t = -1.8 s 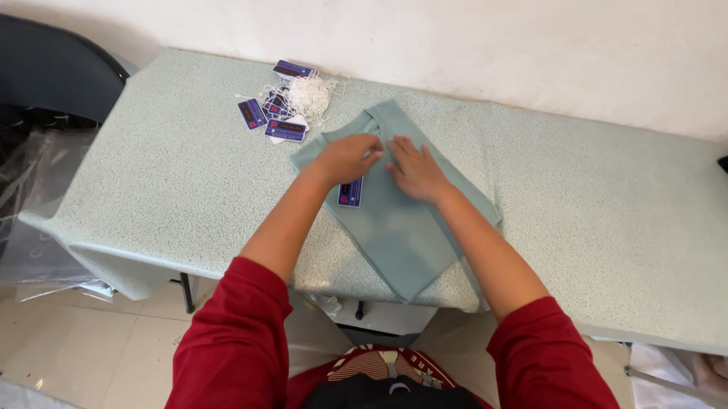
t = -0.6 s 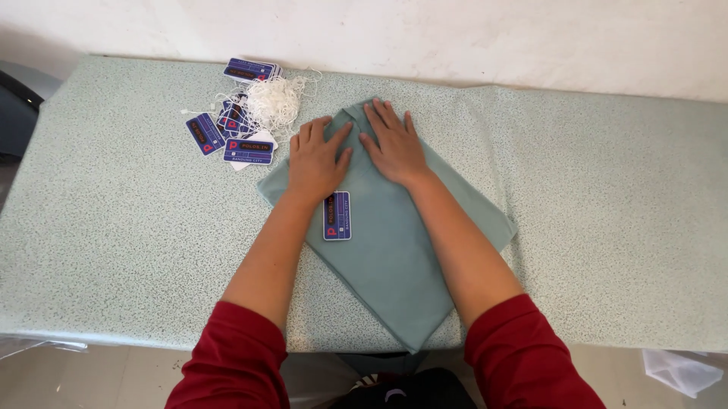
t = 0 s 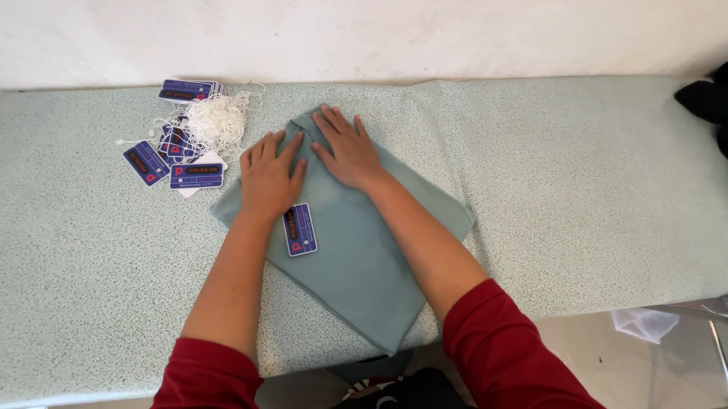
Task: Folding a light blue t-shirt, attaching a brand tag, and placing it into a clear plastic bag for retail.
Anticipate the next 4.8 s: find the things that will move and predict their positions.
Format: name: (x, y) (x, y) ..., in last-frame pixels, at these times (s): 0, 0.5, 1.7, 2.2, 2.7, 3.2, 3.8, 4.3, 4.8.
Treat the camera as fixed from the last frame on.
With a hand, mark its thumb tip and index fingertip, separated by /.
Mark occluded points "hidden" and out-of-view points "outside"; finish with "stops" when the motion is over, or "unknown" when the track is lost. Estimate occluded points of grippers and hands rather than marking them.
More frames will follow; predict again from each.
light blue folded t-shirt with tag: (347, 233) (344, 236) (382, 193) (383, 189) (396, 174) (397, 171) (384, 166) stops
left hand: (303, 162)/(301, 136) (303, 162)/(300, 136) (340, 194)/(317, 157) (342, 190)/(312, 149) (338, 177)/(316, 141) (312, 185)/(299, 158) outside (17, 391)/(9, 398) outside
right hand: (311, 144)/(313, 115) (311, 144)/(313, 117) (395, 120)/(425, 101) (382, 121)/(400, 99) (373, 122)/(394, 96) (361, 308)/(363, 260) unknown

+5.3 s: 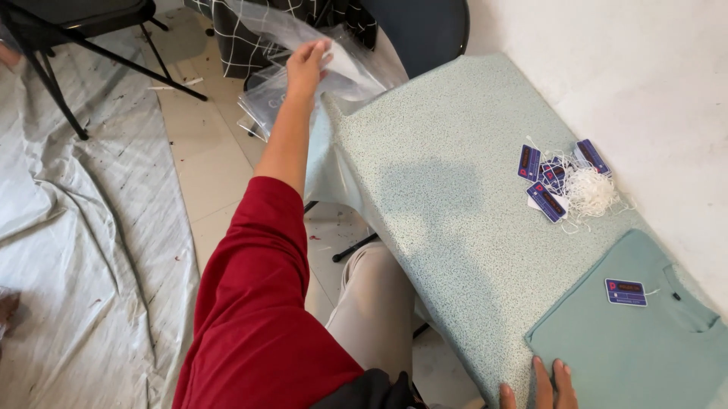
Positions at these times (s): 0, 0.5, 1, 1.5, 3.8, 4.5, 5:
clear plastic bag: (318, 51) (348, 41) (418, 16) (545, 279) outside outside outside
clear plastic bag: (322, 57) (343, 55) (389, 52) (482, 209) (455, 142) (610, 291) (610, 291)
right hand: (507, 381)/(538, 361) (503, 381)/(537, 359) (506, 384)/(539, 361) outside outside outside outside

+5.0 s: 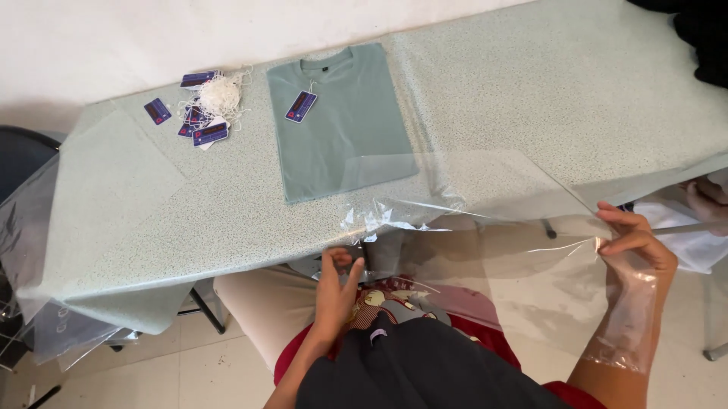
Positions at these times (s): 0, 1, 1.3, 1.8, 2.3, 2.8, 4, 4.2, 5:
light blue folded t-shirt with tag: (340, 123) (340, 123) (340, 123) (340, 123) (340, 123) (340, 123) (340, 123) (340, 123) (336, 138)
clear plastic bag: (483, 250) (463, 249) (367, 198) (360, 224) (366, 190) (463, 105) (468, 103) (456, 103) (456, 103)
left hand: (359, 261)/(347, 253) (327, 206)/(323, 214) (304, 125)/(289, 123) (296, 132)/(288, 130) (270, 100)/(267, 105) (415, 144)/(415, 151) (428, 196)/(444, 201) (346, 175)/(345, 180) (307, 192)/(304, 208)
right hand: (593, 244)/(602, 254) (599, 260)/(597, 270) (486, 284)/(458, 277) (407, 165)/(405, 149) (415, 152)/(409, 147) (452, 16)/outside (531, 61)/(559, 29) (491, 123)/(500, 99) (411, 187)/(410, 175)

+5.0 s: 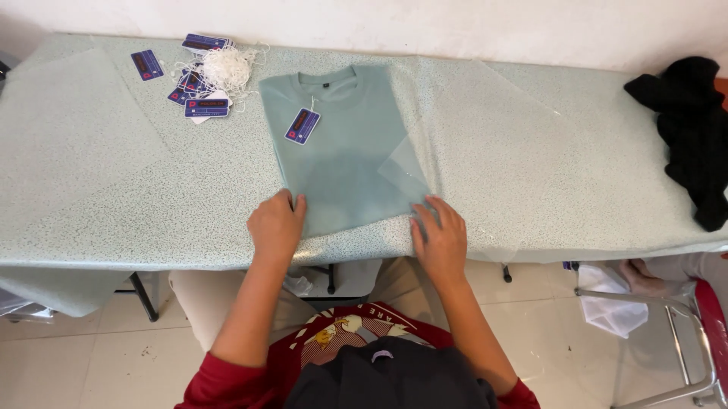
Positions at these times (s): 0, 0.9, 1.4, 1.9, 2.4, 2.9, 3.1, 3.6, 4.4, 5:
light blue folded t-shirt with tag: (344, 150) (353, 192) (354, 196) (287, 196) (299, 200) (299, 202) (302, 200) (307, 198) (295, 193) (299, 188)
clear plastic bag: (483, 153) (506, 157) (511, 152) (480, 134) (445, 145) (447, 144) (444, 146) (446, 157) (446, 143) (447, 151)
left hand: (303, 200)/(294, 216) (355, 262)/(388, 231) (434, 185)/(425, 156) (329, 135)/(320, 122) (357, 134)/(361, 131) (366, 131)/(361, 131) (370, 129)/(367, 131) (376, 121)/(378, 121) (360, 112)/(349, 112) (376, 239)/(373, 198)
right hand: (413, 220)/(414, 208) (474, 196)/(475, 191) (467, 184)/(468, 179) (419, 162)/(419, 160) (389, 150)/(380, 149) (389, 150)/(385, 149) (388, 150)/(384, 148) (386, 158)/(383, 153) (393, 186)/(386, 178) (405, 215)/(403, 210)

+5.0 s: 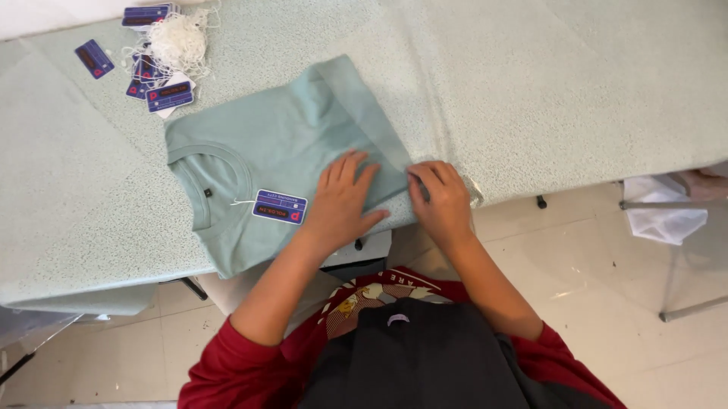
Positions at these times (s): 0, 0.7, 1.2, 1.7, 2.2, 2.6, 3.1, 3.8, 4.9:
light blue folded t-shirt with tag: (290, 165) (293, 170) (281, 171) (285, 168) (307, 163) (308, 163) (290, 171) (289, 164) (306, 158)
clear plastic bag: (449, 91) (463, 102) (451, 103) (447, 97) (454, 85) (454, 85) (435, 81) (433, 81) (439, 77)
left hand: (384, 207)/(373, 162) (399, 181)/(397, 168) (394, 171)/(395, 161) (409, 184)/(412, 162) (223, 124)/(204, 99) (214, 129)/(202, 123) (313, 154)/(305, 120) (347, 141)/(321, 100) (366, 137)/(343, 97)
right hand: (411, 175)/(409, 171) (419, 182)/(417, 178) (427, 173)/(424, 167) (416, 184)/(410, 183) (453, 164)/(466, 145) (452, 117)/(474, 88) (336, 116)/(338, 98) (326, 102)/(330, 71) (327, 86)/(334, 86)

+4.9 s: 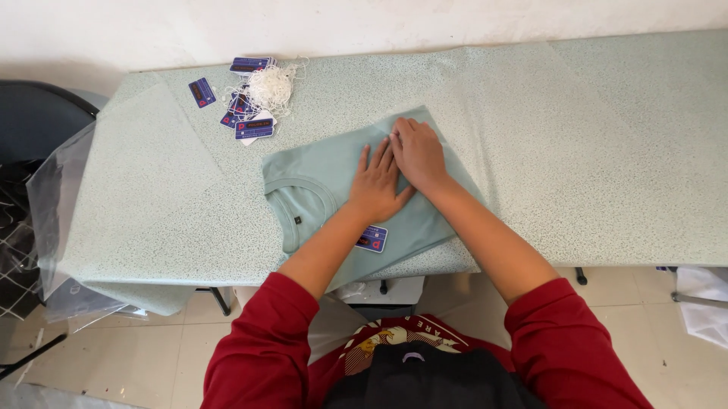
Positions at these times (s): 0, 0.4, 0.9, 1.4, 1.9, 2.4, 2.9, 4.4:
light blue folded t-shirt with tag: (362, 195) (370, 183) (374, 179) (391, 171) (410, 162) (365, 220) (370, 220) (391, 213)
clear plastic bag: (495, 142) (462, 144) (478, 137) (492, 135) (516, 129) (410, 145) (394, 154) (397, 142)
left hand: (420, 185)/(404, 148) (419, 155)/(400, 127) (425, 196)/(415, 155) (445, 186)/(433, 147) (398, 119)/(402, 119) (310, 212)/(288, 188) (313, 202)/(309, 194) (319, 215)/(317, 214)
right hand: (392, 137)/(398, 138) (410, 140)/(414, 129) (428, 225)/(431, 211) (441, 213)/(440, 209) (445, 210)/(443, 205) (428, 249)/(430, 235) (439, 226)/(435, 212) (372, 221)/(377, 188)

